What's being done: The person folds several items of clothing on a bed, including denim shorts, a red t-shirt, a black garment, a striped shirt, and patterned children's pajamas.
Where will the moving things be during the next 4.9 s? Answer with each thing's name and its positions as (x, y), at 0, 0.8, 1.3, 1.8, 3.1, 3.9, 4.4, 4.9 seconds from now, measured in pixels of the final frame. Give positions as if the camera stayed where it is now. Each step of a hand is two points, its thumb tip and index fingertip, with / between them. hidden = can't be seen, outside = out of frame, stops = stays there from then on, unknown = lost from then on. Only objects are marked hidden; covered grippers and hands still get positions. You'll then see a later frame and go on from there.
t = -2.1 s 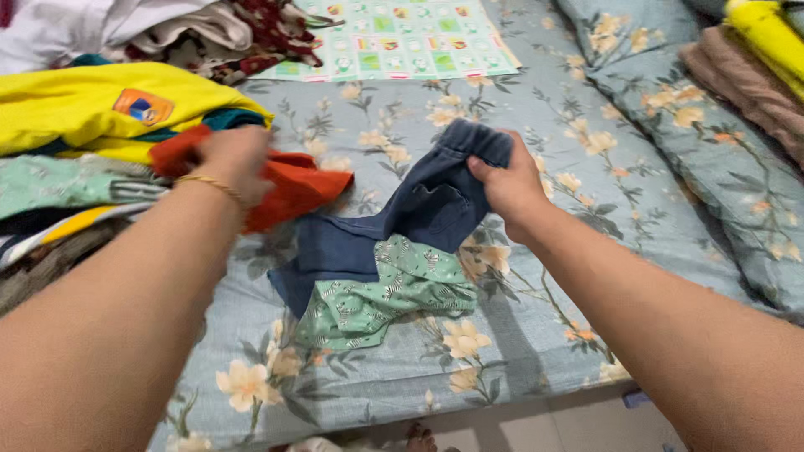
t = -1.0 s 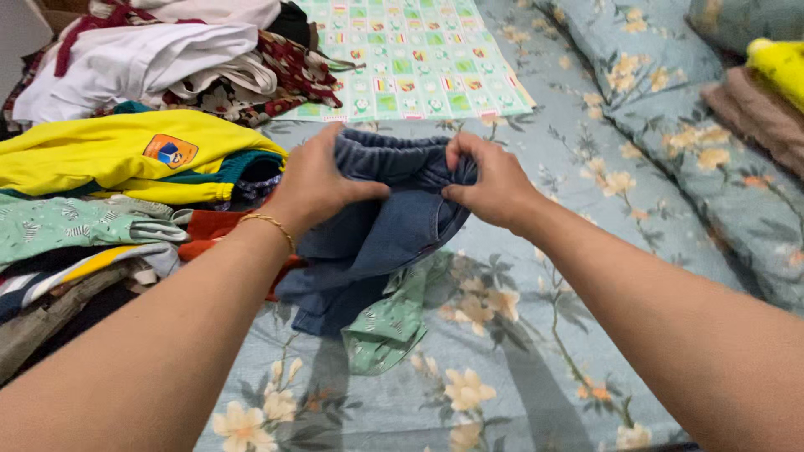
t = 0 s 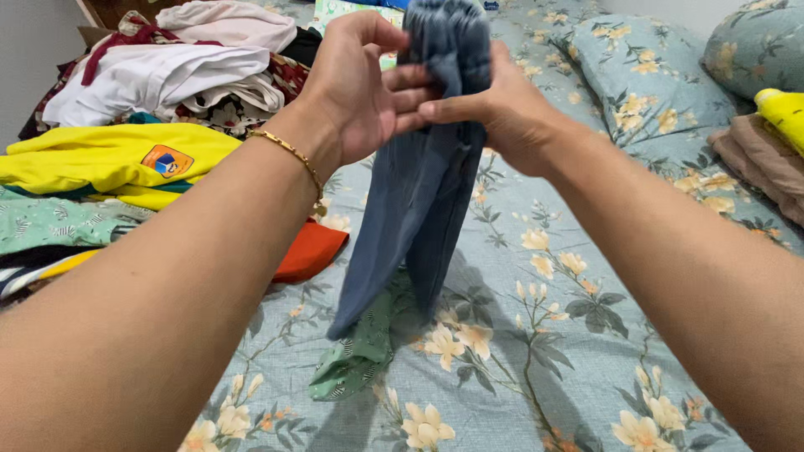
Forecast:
blue denim pants: (421, 163) (415, 163) (459, 146) (362, 218) (413, 257) (439, 171) (382, 189) (368, 198)
left hand: (400, 40)/(419, 34) (411, 73)/(379, 56) (380, 45)/(407, 56) (333, 92)/(374, 126) (355, 193)/(383, 168) (389, 97)/(425, 83) (412, 128)/(399, 59) (312, 94)/(294, 55)
right hand: (437, 115)/(457, 51) (437, 155)/(430, 107) (484, 232)/(450, 254) (374, 178)/(393, 124) (460, 187)/(449, 183) (462, 111)/(440, 98) (412, 231)/(428, 149) (450, 240)/(452, 224)

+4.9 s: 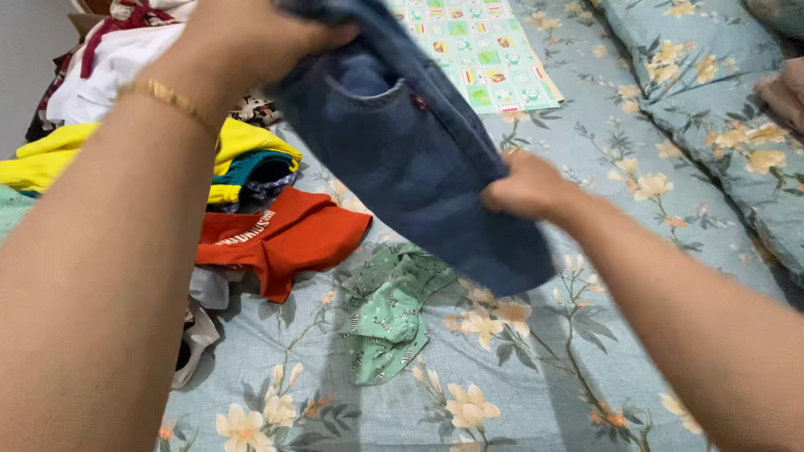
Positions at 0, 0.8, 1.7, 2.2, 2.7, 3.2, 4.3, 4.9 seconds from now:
blue denim pants: (408, 157) (430, 297) (438, 292) (454, 278) (442, 215) (446, 171) (439, 186) (449, 67)
left hand: (353, 38)/outside (323, 282)/(303, 278) (325, 268)/(303, 264) (355, 255)/(362, 267) (426, 148)/(417, 177) (353, 117)/(404, 137) (428, 151)/(424, 106) outside
right hand: (492, 201)/(492, 183) (531, 291)/(563, 272) (546, 270)/(566, 262) (543, 258)/(561, 258) (434, 175)/(442, 183) (465, 146)/(451, 148) (422, 111)/(430, 109) outside

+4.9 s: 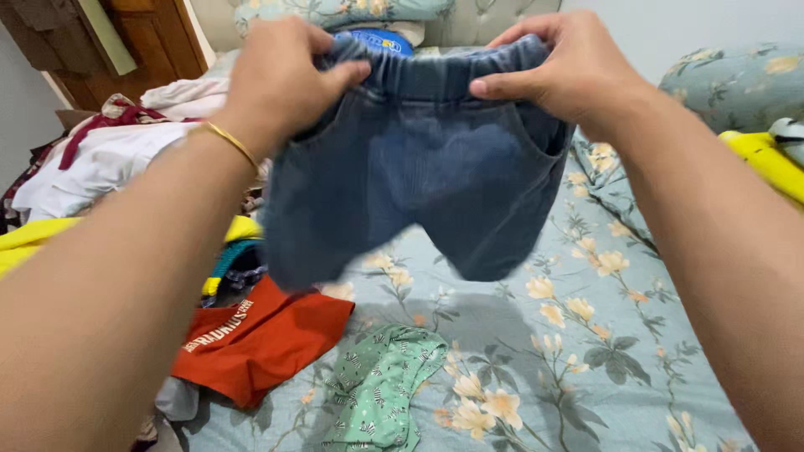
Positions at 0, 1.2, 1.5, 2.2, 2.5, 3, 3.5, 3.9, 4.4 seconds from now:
blue denim pants: (415, 163) (445, 212) (338, 147) (337, 283) (351, 280) (406, 293) (404, 260) (416, 254) (415, 264)
red printed t-shirt: (264, 336) (264, 336) (264, 336) (264, 336) (264, 336) (264, 336) (264, 336) (293, 249) (284, 258)
left hand: (365, 74)/(337, 58) (388, 75)/(396, 97) (345, 273)/(378, 284) (308, 275)/(339, 273) (315, 265)/(345, 266) (387, 255)/(373, 252) (381, 238)/(351, 230) (288, 307)/(289, 295) (313, 263)/(316, 231)
right hand: (479, 94)/(488, 65) (491, 103)/(500, 81) (378, 181)/(396, 119) (393, 239)/(374, 252) (390, 242)/(390, 257) (408, 254)/(427, 236) (414, 247)/(426, 213) (396, 280)/(391, 252) (354, 229)/(359, 226)

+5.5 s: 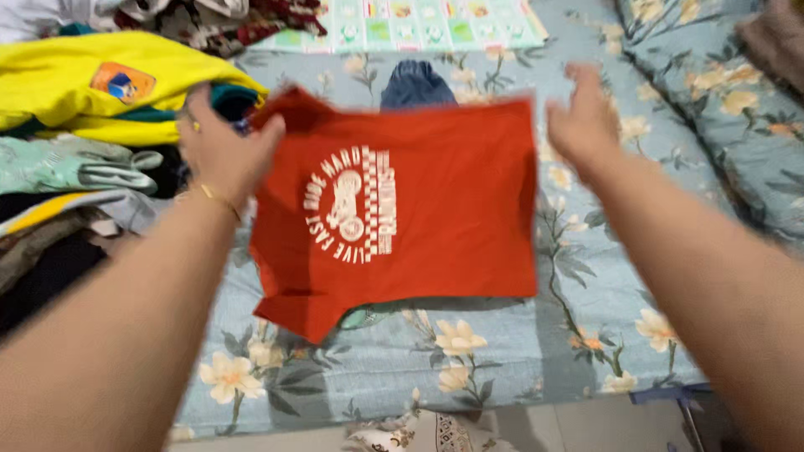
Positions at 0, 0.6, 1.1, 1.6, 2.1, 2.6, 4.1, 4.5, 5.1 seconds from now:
red printed t-shirt: (396, 211) (384, 258) (382, 284) (390, 249) (401, 247) (395, 239) (392, 252) (398, 254) (318, 242)
left hand: (278, 122)/(198, 82) (290, 330)/(294, 321) (262, 374)/(253, 354) (285, 293)/(258, 288) (279, 313)/(261, 317) (320, 207)/(292, 193) (334, 275)/(335, 230) (321, 266)/(326, 243) (279, 198)/(321, 225)
right hand: (550, 105)/(572, 67) (511, 307)/(523, 286) (545, 316)/(550, 294) (538, 273)/(545, 274) (538, 282)/(548, 269) (461, 220)/(452, 187) (489, 246)/(497, 211) (502, 242)/(516, 247) (292, 234)/(295, 223)

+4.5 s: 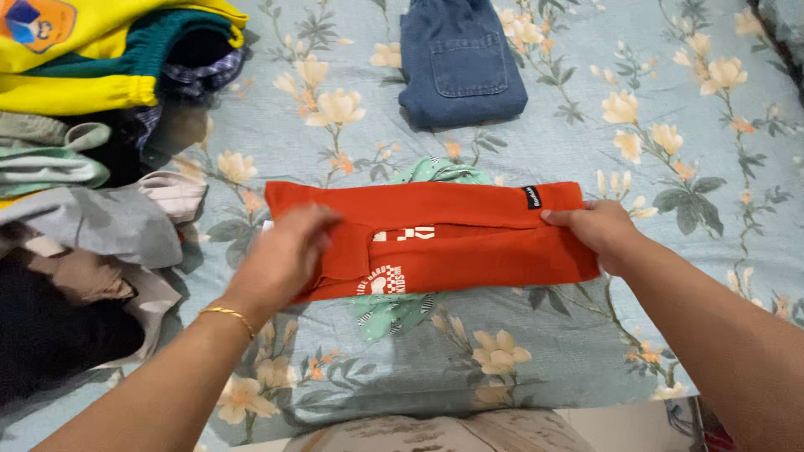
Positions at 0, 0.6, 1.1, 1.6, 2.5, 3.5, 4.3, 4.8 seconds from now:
red printed t-shirt: (430, 239) (348, 239) (343, 246) (274, 126) (281, 38) stops
gray striped shirt: (88, 220) (88, 220) (88, 220) (88, 220) (88, 220) outside (302, 326) (302, 326)
black pants: hidden hidden hidden hidden outside outside outside (328, 165)
left hand: (327, 242)/(330, 210) (272, 166)/(330, 198) (297, 212)/(286, 207) (216, 67)/(301, 82) outside outside outside (315, 300)/(87, 129)
right hand: (543, 213)/(555, 217) (295, 218)/(295, 198) (360, 298)/(403, 197) (312, 153)/(298, 126) (57, 186)/(7, 141) outside (55, 230)/outside (346, 92)/(323, 129)

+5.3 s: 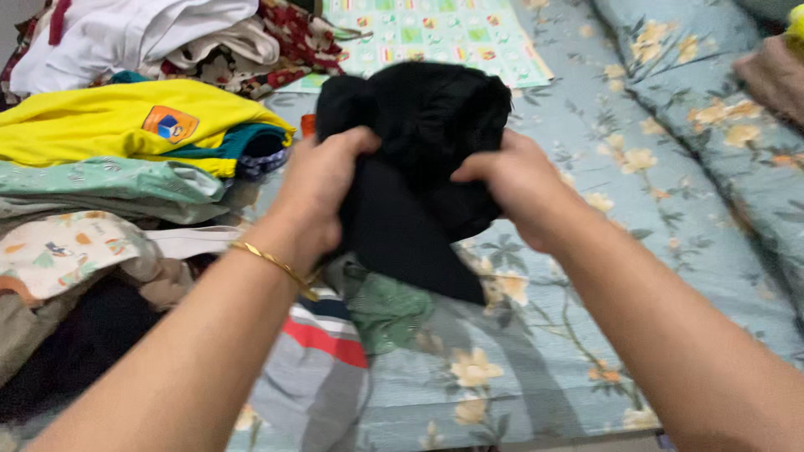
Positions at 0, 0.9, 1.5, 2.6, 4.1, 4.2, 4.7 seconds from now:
black pants: (415, 163) (621, 80) (670, 114) (401, 198) (421, 149) (424, 148) (406, 155)
left hand: (371, 138)/(367, 136) (568, 4)/outside outside/(636, 8) (415, 172)/(477, 190) (408, 124)/(400, 127) (409, 133)/(396, 136) (411, 127)/(424, 112)
right hand: (454, 164)/(449, 146) outside (699, 15)/outside (495, 126)/(453, 143) (445, 105)/(454, 111) (448, 106)/(455, 116) (430, 109)/(432, 80)

